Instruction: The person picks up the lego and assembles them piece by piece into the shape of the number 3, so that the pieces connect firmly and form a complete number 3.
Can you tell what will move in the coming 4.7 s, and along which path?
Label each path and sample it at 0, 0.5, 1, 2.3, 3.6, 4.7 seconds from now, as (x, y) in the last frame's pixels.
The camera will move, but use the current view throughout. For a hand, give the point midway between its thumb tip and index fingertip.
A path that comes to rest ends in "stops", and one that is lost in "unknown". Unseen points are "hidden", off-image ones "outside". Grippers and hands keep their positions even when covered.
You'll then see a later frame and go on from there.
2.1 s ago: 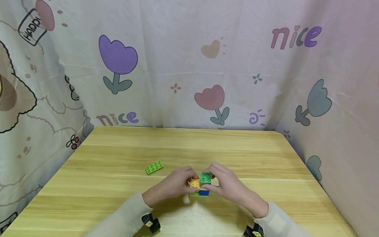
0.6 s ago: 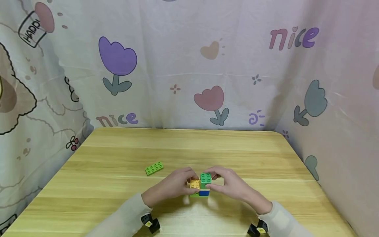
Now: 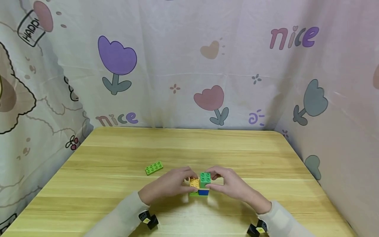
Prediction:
lime green flat lego plate: (154, 168) (154, 168) hidden (155, 167) (156, 166) (169, 164)
left hand: (194, 187) (185, 184) (176, 170) (152, 167) (154, 168) (168, 167)

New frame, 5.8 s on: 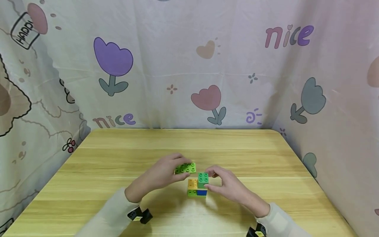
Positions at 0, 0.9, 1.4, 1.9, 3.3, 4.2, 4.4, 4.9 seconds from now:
lime green flat lego plate: (185, 169) (196, 174) stops
left hand: (187, 171) (198, 178) (200, 179) (202, 179) (203, 180) (194, 179) (193, 179) (187, 179)

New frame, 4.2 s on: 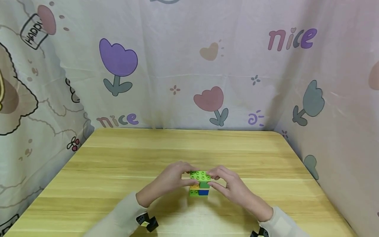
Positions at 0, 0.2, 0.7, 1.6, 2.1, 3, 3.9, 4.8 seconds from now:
lime green flat lego plate: (201, 176) (201, 175) (200, 176) (200, 176) (200, 176) (200, 173) (200, 162) (201, 154)
green, yellow and blue lego stack: (200, 188) (200, 188) (200, 188) (200, 188) (200, 188) (201, 187) (202, 180) (203, 171)
left hand: (196, 179) (195, 179) (190, 179) (189, 182) (188, 188) (188, 185) (189, 178) (191, 169)
right hand: (204, 182) (204, 181) (204, 180) (203, 182) (202, 185) (203, 182) (203, 172) (206, 160)

